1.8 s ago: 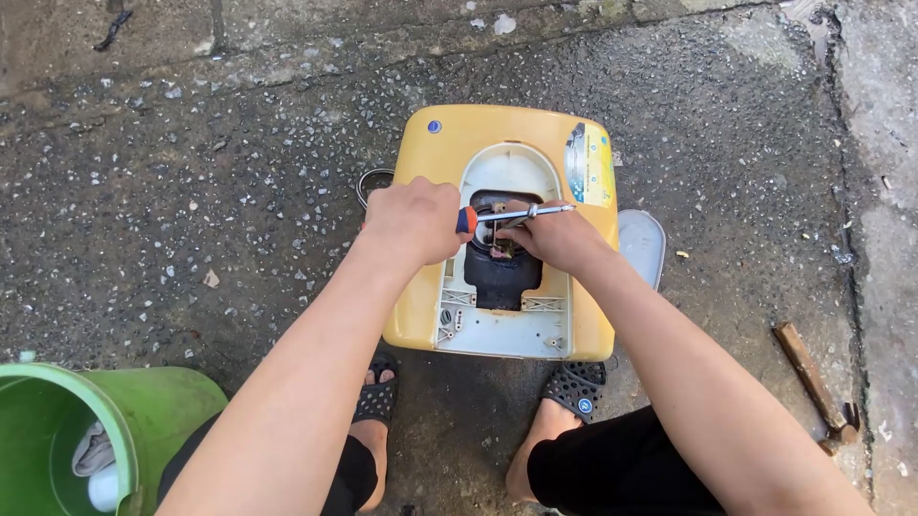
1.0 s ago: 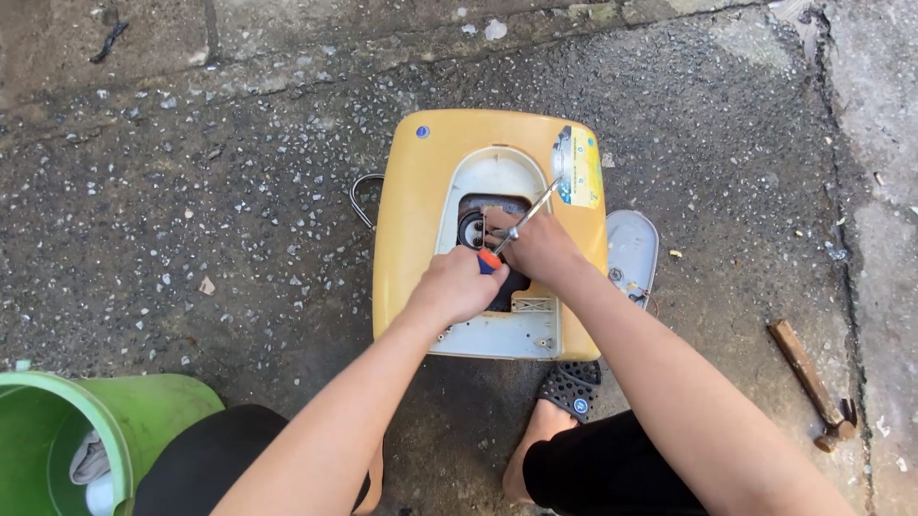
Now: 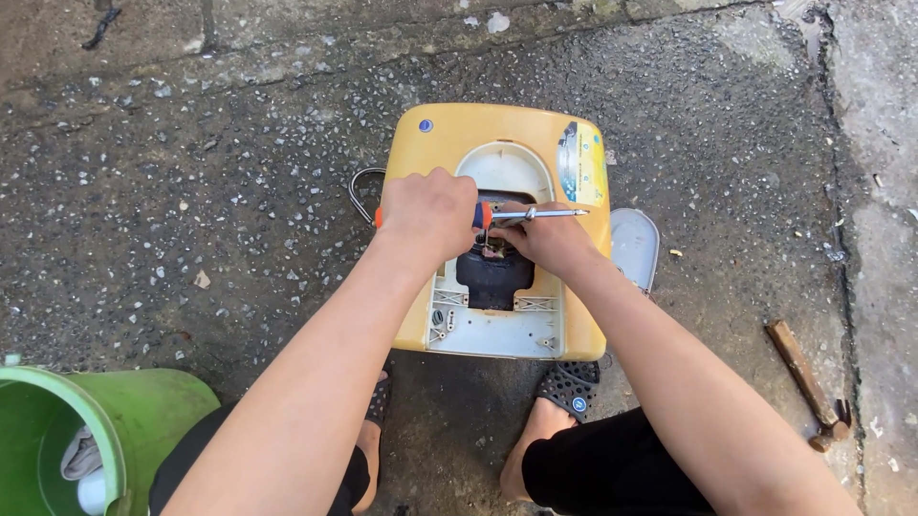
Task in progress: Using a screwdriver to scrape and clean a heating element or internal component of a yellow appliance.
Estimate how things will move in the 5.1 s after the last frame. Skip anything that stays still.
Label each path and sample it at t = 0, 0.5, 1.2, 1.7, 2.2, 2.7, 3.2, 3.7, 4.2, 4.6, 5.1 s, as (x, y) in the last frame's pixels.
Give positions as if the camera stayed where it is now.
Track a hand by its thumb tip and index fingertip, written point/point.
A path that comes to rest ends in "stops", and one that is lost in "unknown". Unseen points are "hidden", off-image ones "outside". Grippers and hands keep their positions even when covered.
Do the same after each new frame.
orange and blue screwdriver: (489, 216) (509, 250) (493, 230) (519, 205) (494, 221) (509, 230) (534, 231) (504, 202) (498, 209) (495, 222) (497, 209)
metal ring wrench: (518, 221) (516, 230) (528, 236) (532, 209) (521, 225) (524, 222) (526, 220) (517, 209) (514, 215) (518, 230) (516, 213)
left hand: (462, 225)/(452, 207) (511, 279)/(492, 285) (469, 240)/(456, 220) (514, 231)/(489, 198) (481, 243)/(464, 213) (516, 256)/(483, 244) (553, 254)/(543, 271) (494, 226)/(463, 198) (484, 227)/(457, 203) (478, 240)/(459, 213) (480, 228)/(457, 209)
right hand: (500, 233)/(512, 229) (496, 237)/(501, 231) (505, 240)/(508, 233) (528, 230)/(529, 228) (511, 236)/(510, 231) (512, 237)/(512, 228) (516, 230)/(499, 233) (506, 228)/(512, 225) (501, 229)/(505, 225) (505, 236)/(504, 232) (503, 225)/(511, 225)

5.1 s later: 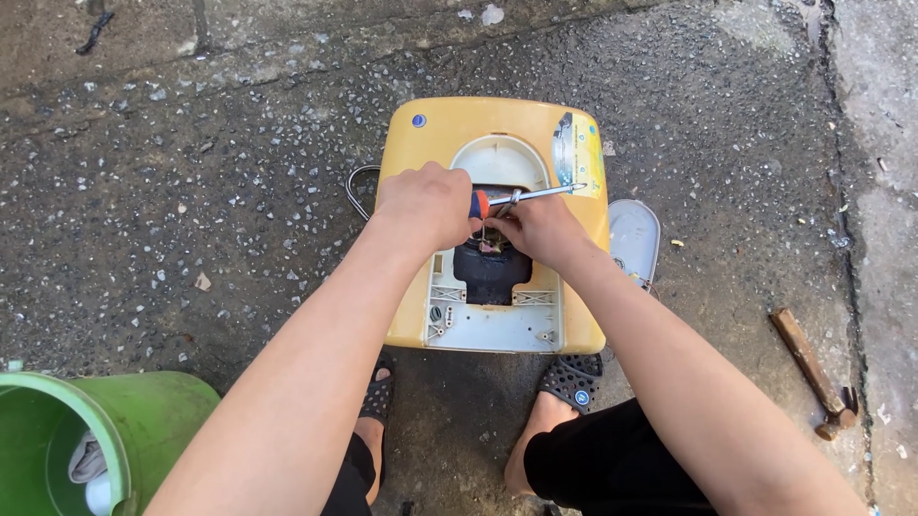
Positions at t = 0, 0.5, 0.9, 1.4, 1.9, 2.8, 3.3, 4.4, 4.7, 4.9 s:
orange and blue screwdriver: (486, 204) (498, 217) (487, 213) (517, 222) (492, 199) (492, 213) (506, 220) (491, 206) (444, 143) (436, 132)
metal ring wrench: (506, 208) (510, 218) (505, 217) (511, 216) (507, 204) (502, 217) (510, 211) (503, 212) (471, 154) (444, 129)
left hand: (470, 223)/(446, 205) (482, 236)/(462, 227) (466, 226)/(451, 216) (533, 247)/(512, 255) (474, 220)/(447, 202) (465, 231)/(453, 220) (518, 246)/(496, 250) (473, 226)/(454, 201) (443, 172)/(424, 153) (434, 159)/(414, 143)
right hand: (494, 221)/(502, 220) (493, 229)/(503, 230) (488, 222)/(495, 218) (504, 231)/(511, 236) (495, 227)/(505, 225) (492, 225)/(501, 224) (507, 239)/(514, 241) (496, 234)/(502, 225) (500, 238)/(498, 223) (492, 233)/(497, 223)

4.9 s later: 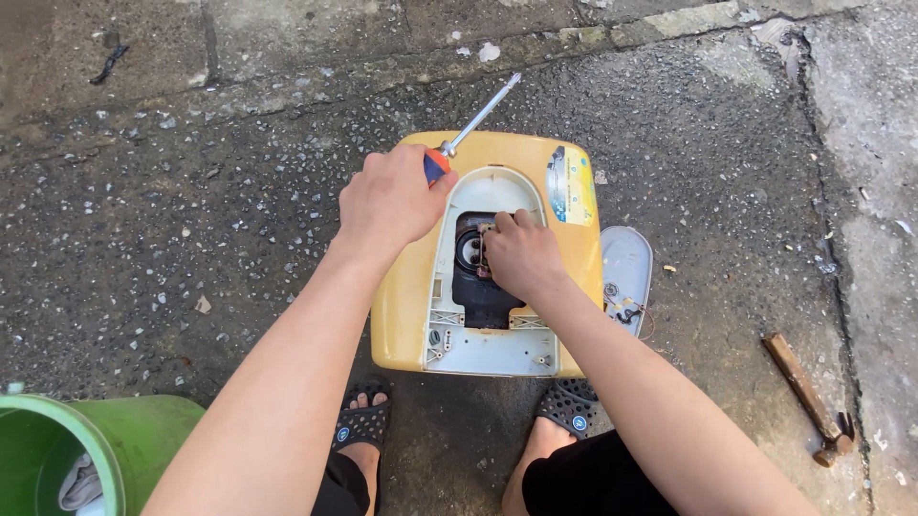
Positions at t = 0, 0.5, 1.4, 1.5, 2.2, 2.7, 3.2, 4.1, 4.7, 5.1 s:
orange and blue screwdriver: (442, 155) (445, 159) (486, 198) (498, 207) (501, 223) (500, 228) (502, 232) (502, 223) (505, 224) (521, 233)
metal ring wrench: (449, 152) (452, 157) (495, 206) (505, 217) (510, 230) (524, 234) (524, 238) (517, 222) (521, 217) (526, 225)
left hand: (440, 181)/(420, 165) (442, 183)/(424, 163) (482, 220)/(465, 206) (492, 230)/(480, 213) (493, 245)/(481, 220) (490, 249)/(482, 220) (491, 254)/(481, 225) (500, 246)/(477, 226) (507, 249)/(480, 237) (545, 245)/(528, 256)
right hand: (493, 251)/(498, 241) (499, 241)/(506, 241) (509, 247)/(499, 196) (512, 251)/(498, 229) (510, 255)/(506, 248) (511, 253)/(512, 245) (505, 251)/(504, 247) (512, 249)/(518, 258) (514, 241)/(514, 249) (511, 256)/(517, 260)

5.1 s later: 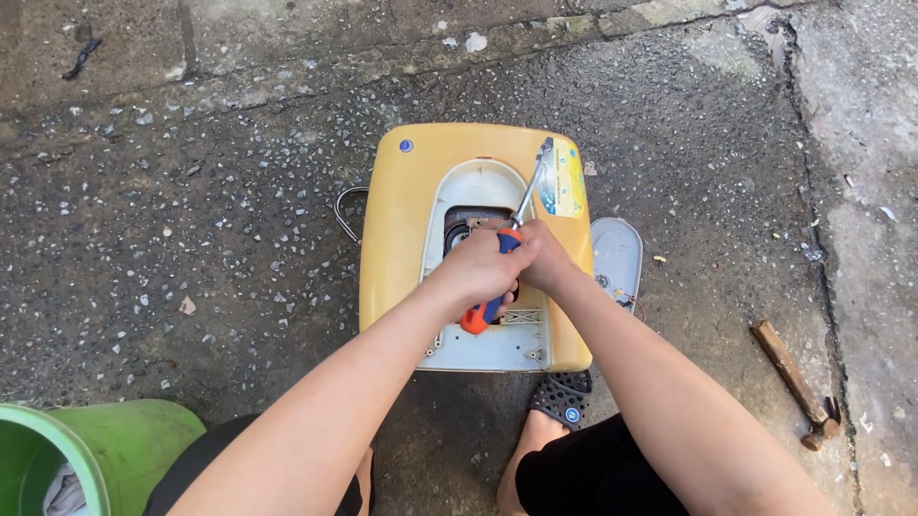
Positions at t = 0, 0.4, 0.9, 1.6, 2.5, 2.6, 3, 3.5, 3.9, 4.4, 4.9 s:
orange and blue screwdriver: (511, 234) (493, 226) (481, 228) (503, 244) (478, 246) (478, 248) (515, 247) (485, 238) (494, 218) (480, 251) (452, 239)
metal ring wrench: (515, 224) (512, 224) (504, 226) (511, 223) (508, 238) (508, 238) (513, 243) (508, 239) (516, 230) (509, 259) (493, 248)
left hand: (535, 245)/(518, 256) (487, 246)/(465, 229) (474, 246)/(453, 232) (530, 265)/(501, 261) (471, 272)/(452, 250) (472, 272)/(452, 250) (534, 268)/(517, 277) (478, 264)/(460, 227) (480, 246)/(471, 211) (465, 278)/(462, 256) (440, 261)/(432, 252)
right hand: (501, 255)/(507, 259) (493, 244)/(500, 245) (493, 244)/(496, 242) (493, 248)/(492, 240) (483, 249)/(484, 240) (484, 250)/(484, 240) (498, 259)/(499, 265) (489, 251)/(497, 247) (488, 247)/(501, 241) (484, 258)/(491, 251) (481, 257)/(494, 253)

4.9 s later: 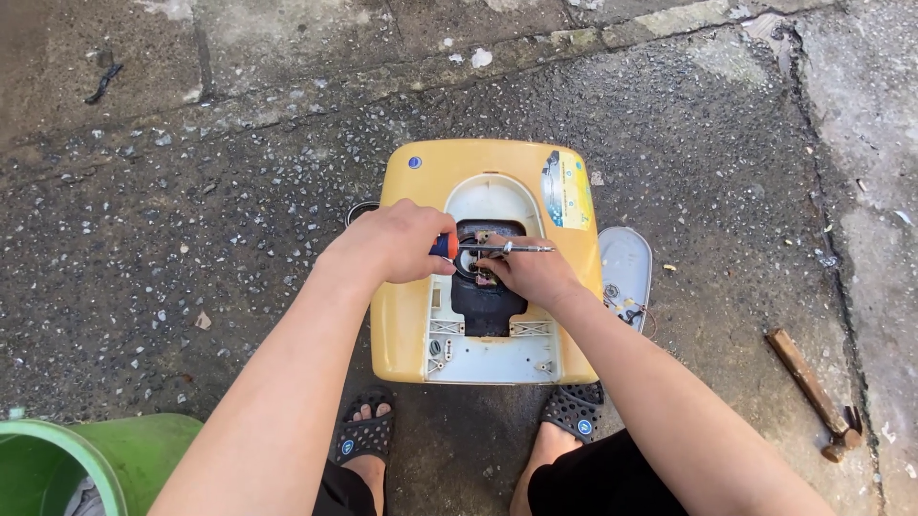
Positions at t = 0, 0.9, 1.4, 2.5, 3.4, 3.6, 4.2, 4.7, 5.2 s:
orange and blue screwdriver: (456, 247) (490, 286) (508, 295) (469, 243) (467, 283) (493, 294) (460, 244) (454, 237) (460, 232)
left hand: (445, 268)/(437, 259) (498, 298)/(494, 308) (525, 299)/(529, 316) (459, 263)/(451, 246) (480, 307)/(450, 304) (517, 302)/(485, 299) (456, 264)/(443, 246) (444, 257)/(443, 240) (446, 247)/(453, 235)
right hand: (486, 263)/(499, 258) (489, 260)/(495, 253) (489, 261)/(489, 257) (483, 266)/(494, 258) (485, 259)/(493, 257) (483, 256)/(480, 251) (479, 261)/(506, 260) (479, 267)/(484, 258) (486, 264)/(482, 257)

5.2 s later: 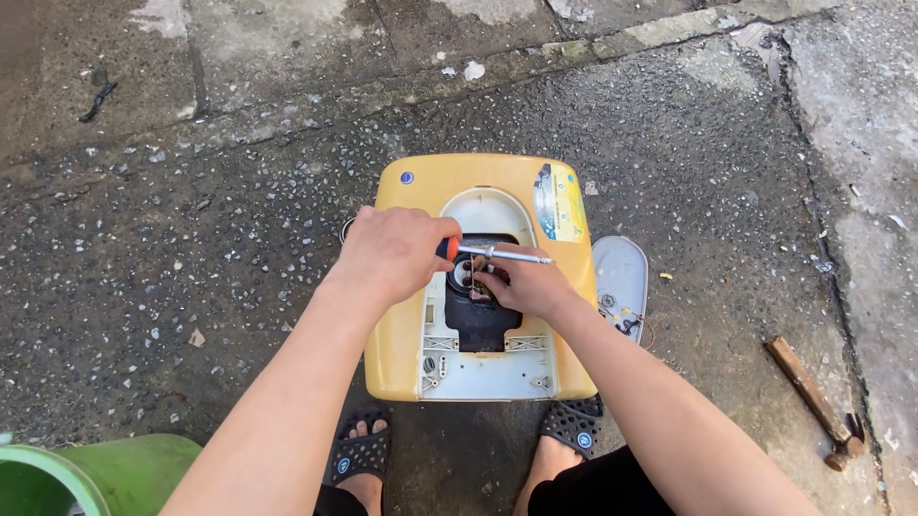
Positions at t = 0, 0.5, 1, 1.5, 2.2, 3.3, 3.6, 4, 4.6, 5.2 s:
orange and blue screwdriver: (456, 248) (459, 278) (482, 272) (465, 261) (455, 258) (482, 233) (484, 237) (488, 264) (479, 250) (484, 253)
left hand: (443, 263)/(449, 251) (464, 300)/(442, 283) (486, 294)/(459, 279) (453, 281)/(447, 258) (440, 274)/(441, 261) (466, 255)/(459, 233) (464, 259)/(460, 236) (471, 284)/(470, 257) (465, 269)/(467, 245) (474, 277)/(454, 261)

